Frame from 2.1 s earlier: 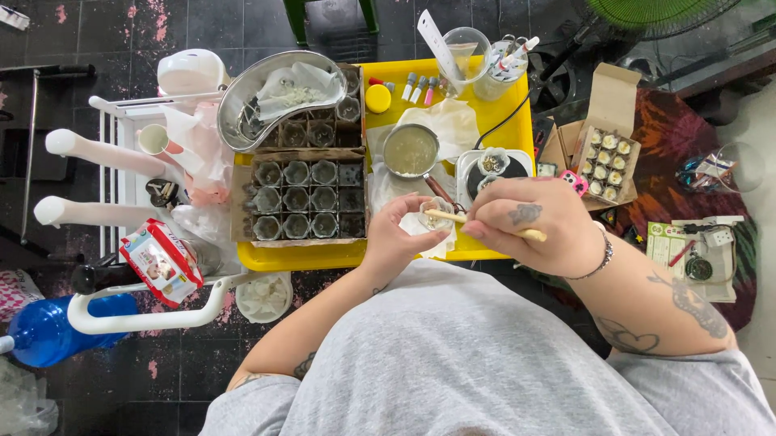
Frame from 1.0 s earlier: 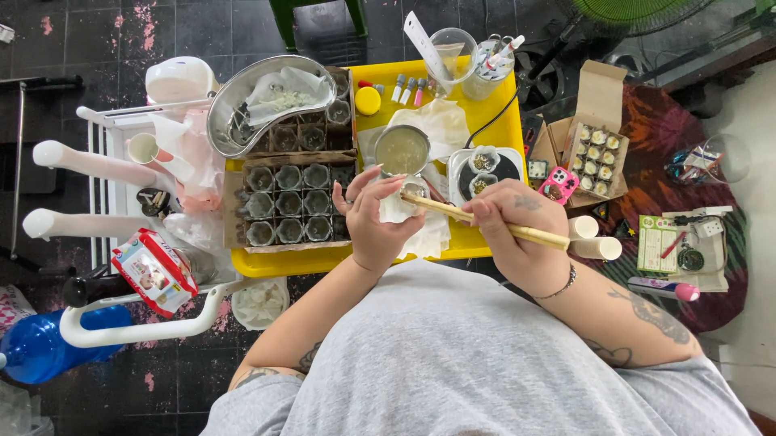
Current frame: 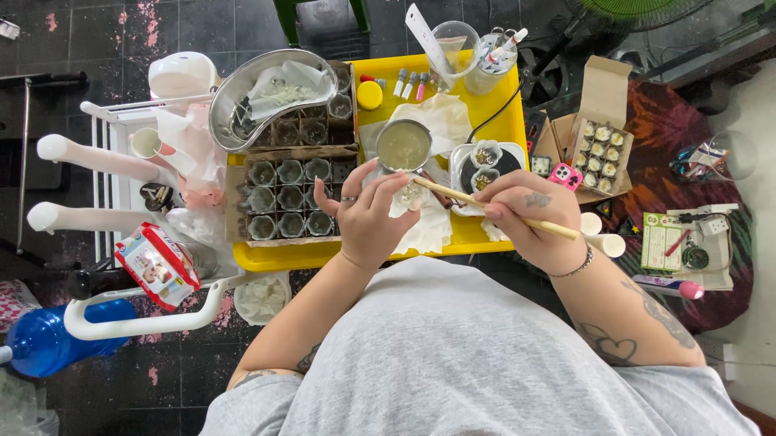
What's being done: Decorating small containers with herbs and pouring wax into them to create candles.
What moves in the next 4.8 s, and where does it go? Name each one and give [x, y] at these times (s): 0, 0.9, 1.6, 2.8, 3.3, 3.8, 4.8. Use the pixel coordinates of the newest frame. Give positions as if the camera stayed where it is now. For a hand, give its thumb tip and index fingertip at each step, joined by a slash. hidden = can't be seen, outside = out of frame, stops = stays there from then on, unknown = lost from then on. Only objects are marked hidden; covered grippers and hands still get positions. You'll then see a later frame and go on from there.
pair of wooden chopsticks: [492, 207] [491, 227] [488, 206] [483, 206] [491, 197] [493, 190] [485, 199]
left hand: [416, 199]/[404, 186] [411, 208]/[405, 187] [396, 213]/[400, 192] [395, 218]/[395, 196] [399, 222]/[396, 197] stops
right hand: [486, 207]/[490, 209] [487, 230]/[493, 230] [493, 201]/[494, 210] [488, 188]/[483, 204] [506, 169]/[495, 191] [508, 161]/[495, 182] [492, 170]/[486, 195]

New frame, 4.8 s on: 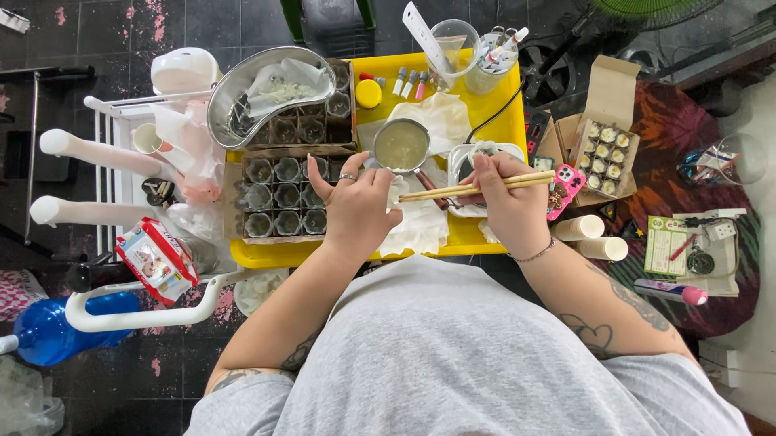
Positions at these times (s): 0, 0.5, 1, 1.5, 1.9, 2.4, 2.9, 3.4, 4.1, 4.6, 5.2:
pair of wooden chopsticks: [475, 189] [479, 182] [470, 193] [467, 205] [459, 210] [480, 186] [481, 178] [494, 136] [484, 129] [482, 126] [472, 123]
small hexagonal glass jar: [396, 193] [394, 191] [392, 190] [397, 185] [400, 187] [410, 215] [414, 191] [416, 144] [427, 123] [426, 116] [412, 119]
left hand: [395, 209]/[389, 184] [394, 203]/[390, 182] [398, 203]/[389, 182] [402, 201]/[391, 175] [406, 202]/[395, 177] [406, 238]/[411, 204] [412, 218]/[412, 180] [419, 167]/[419, 136] [405, 113]/[404, 111] [401, 102]/[404, 106] [392, 117]/[400, 107]
right hand: [482, 160]/[476, 185] [486, 153]/[474, 172] [466, 172]/[460, 185] [457, 201]/[460, 204] [445, 204]/[450, 208] [464, 185]/[469, 187] [463, 183]/[462, 184] [497, 125]/[491, 131] [484, 117]/[476, 120] [491, 111]/[480, 123] [485, 108]/[471, 128]

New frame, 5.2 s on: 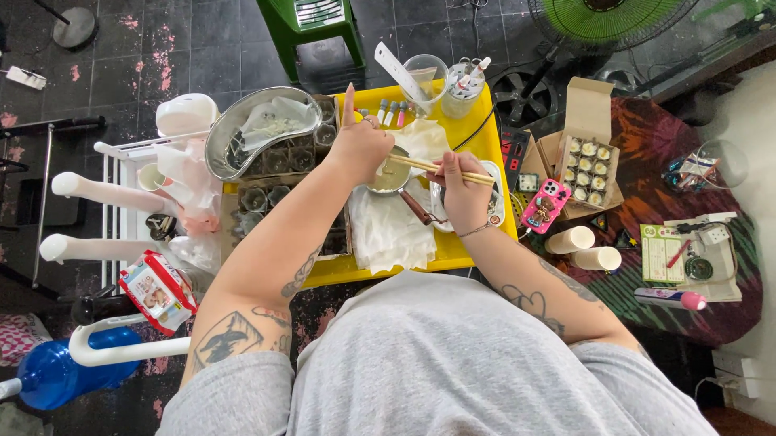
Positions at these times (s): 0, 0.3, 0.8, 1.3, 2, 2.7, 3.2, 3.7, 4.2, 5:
pair of wooden chopsticks: [439, 168] [435, 173] [431, 173] [429, 176] [430, 176] [428, 205] [427, 209] [435, 197] [423, 217] [416, 239]
small hexagonal glass jar: [387, 165] [389, 168] [389, 169] [387, 170] [384, 171] [309, 168] [329, 164] [332, 166] [322, 160] [322, 160]
left hand: [368, 163]/[374, 154] [366, 168]/[372, 160] [367, 167]/[373, 162] [369, 167]/[373, 164] [374, 188]/[380, 163] [324, 182]/[307, 159] [343, 177]/[324, 157] [345, 178]/[326, 157] [338, 202]/[328, 184] [334, 204]/[328, 189]
right hand: [449, 155]/[440, 173] [438, 157]/[432, 176] [427, 160]/[426, 175] [429, 161]/[428, 174] [428, 161]/[432, 180] [423, 210]/[424, 203] [419, 215]/[423, 208] [431, 196]/[434, 192] [429, 241]/[404, 227] [420, 260]/[385, 247]

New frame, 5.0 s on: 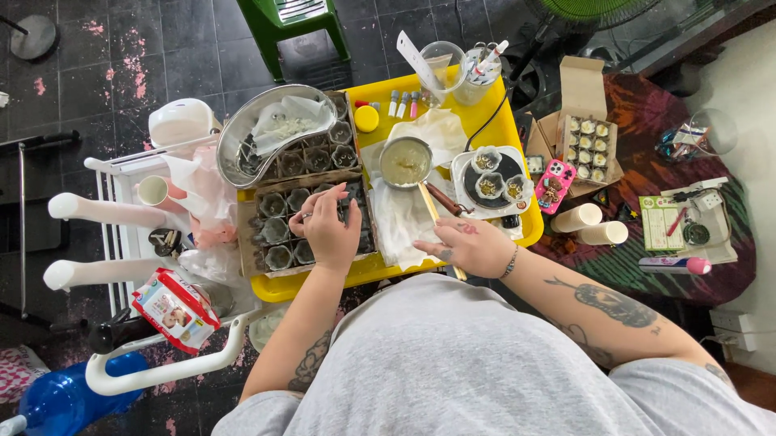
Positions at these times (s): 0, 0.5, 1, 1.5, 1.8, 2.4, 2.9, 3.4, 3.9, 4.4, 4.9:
pair of wooden chopsticks: [441, 230] [464, 181] [451, 181] [467, 164] [435, 214] [476, 178] [580, 161] [554, 175] [552, 175] [550, 171] [497, 208]
small hexagonal glass jar: [486, 161] [486, 161] [486, 161] [486, 161] [486, 161] [486, 161] [486, 161] [476, 169] [478, 166] [471, 161] [435, 199]
left hand: [352, 203]/[344, 187] [347, 202]/[339, 188] [344, 204]/[335, 189] [343, 206]/[334, 191] [340, 206]/[331, 192] [341, 203]/[332, 190] [417, 198]/[414, 182] [441, 182]/[478, 154] [447, 183]/[468, 165] [454, 187]/[458, 155] [431, 211]/[420, 189]
right hand: [447, 251]/[411, 242] [458, 167]/[457, 156] [445, 171]/[444, 158] [468, 149]/[467, 136] [444, 235]/[414, 224] [478, 168]/[478, 153] [637, 137]/[607, 153] [571, 158]/[554, 170] [570, 159]/[555, 172] [575, 155]/[557, 169] [485, 210]/[490, 205]

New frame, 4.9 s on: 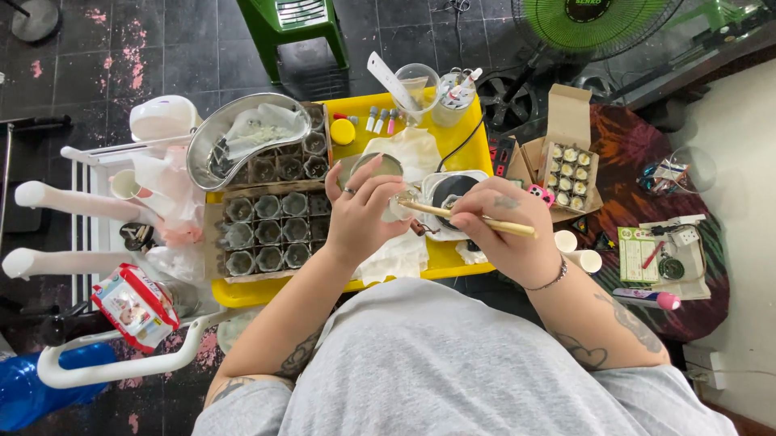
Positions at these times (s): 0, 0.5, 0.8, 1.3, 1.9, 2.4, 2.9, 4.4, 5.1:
pair of wooden chopsticks: [466, 217] [466, 221] [460, 233] [462, 248] [455, 246] [468, 237] [457, 231] [474, 232] [460, 238]
small hexagonal glass jar: [404, 201] [391, 213] [393, 214] [395, 213] [397, 209] [398, 210] [396, 210] [393, 209] [388, 213]
left hand: [410, 215]/[398, 192] [399, 217]/[388, 201] [398, 217]/[387, 205] [400, 220]/[387, 203] [401, 220]/[388, 202] [403, 220]/[390, 203] [404, 219]/[390, 203] [401, 219]/[386, 201] [385, 226]/[382, 205]
right hand: [455, 218]/[460, 213] [472, 219]/[471, 219] [462, 241]/[464, 238] [463, 255]/[466, 252] [454, 257]/[456, 252] [472, 234]/[472, 236] [459, 228]/[459, 232] [479, 226]/[480, 232] [477, 241]/[472, 244]

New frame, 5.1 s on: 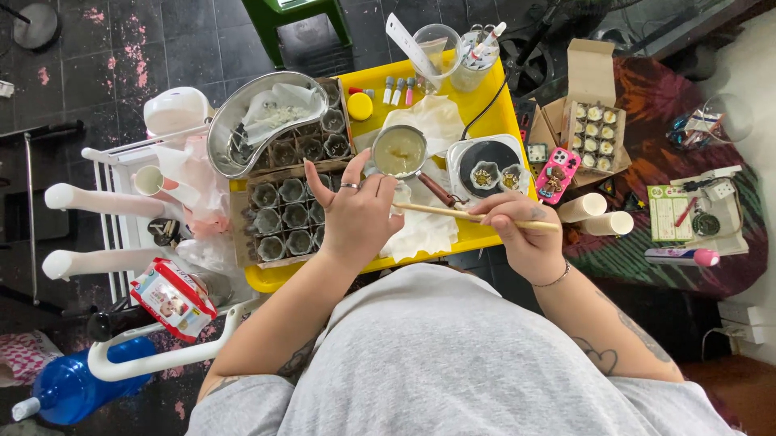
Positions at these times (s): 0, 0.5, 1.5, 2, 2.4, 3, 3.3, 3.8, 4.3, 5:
pair of wooden chopsticks: [474, 217] [481, 224] [482, 202] [476, 199] [482, 189] [471, 200] [470, 199] [464, 197] [459, 194] [471, 182]
left hand: [396, 211]/[392, 189] [393, 217]/[389, 202] [395, 210]/[388, 197] [391, 212]/[386, 202] stops
right hand: [492, 218]/[488, 222] [502, 226]/[494, 229] [500, 193]/[490, 201] [489, 188]/[478, 192] [502, 173]/[493, 181] [484, 187]/[475, 191] [481, 189]/[473, 193] [473, 185]/[464, 189] [465, 183]/[457, 190] [482, 166]/[473, 175]

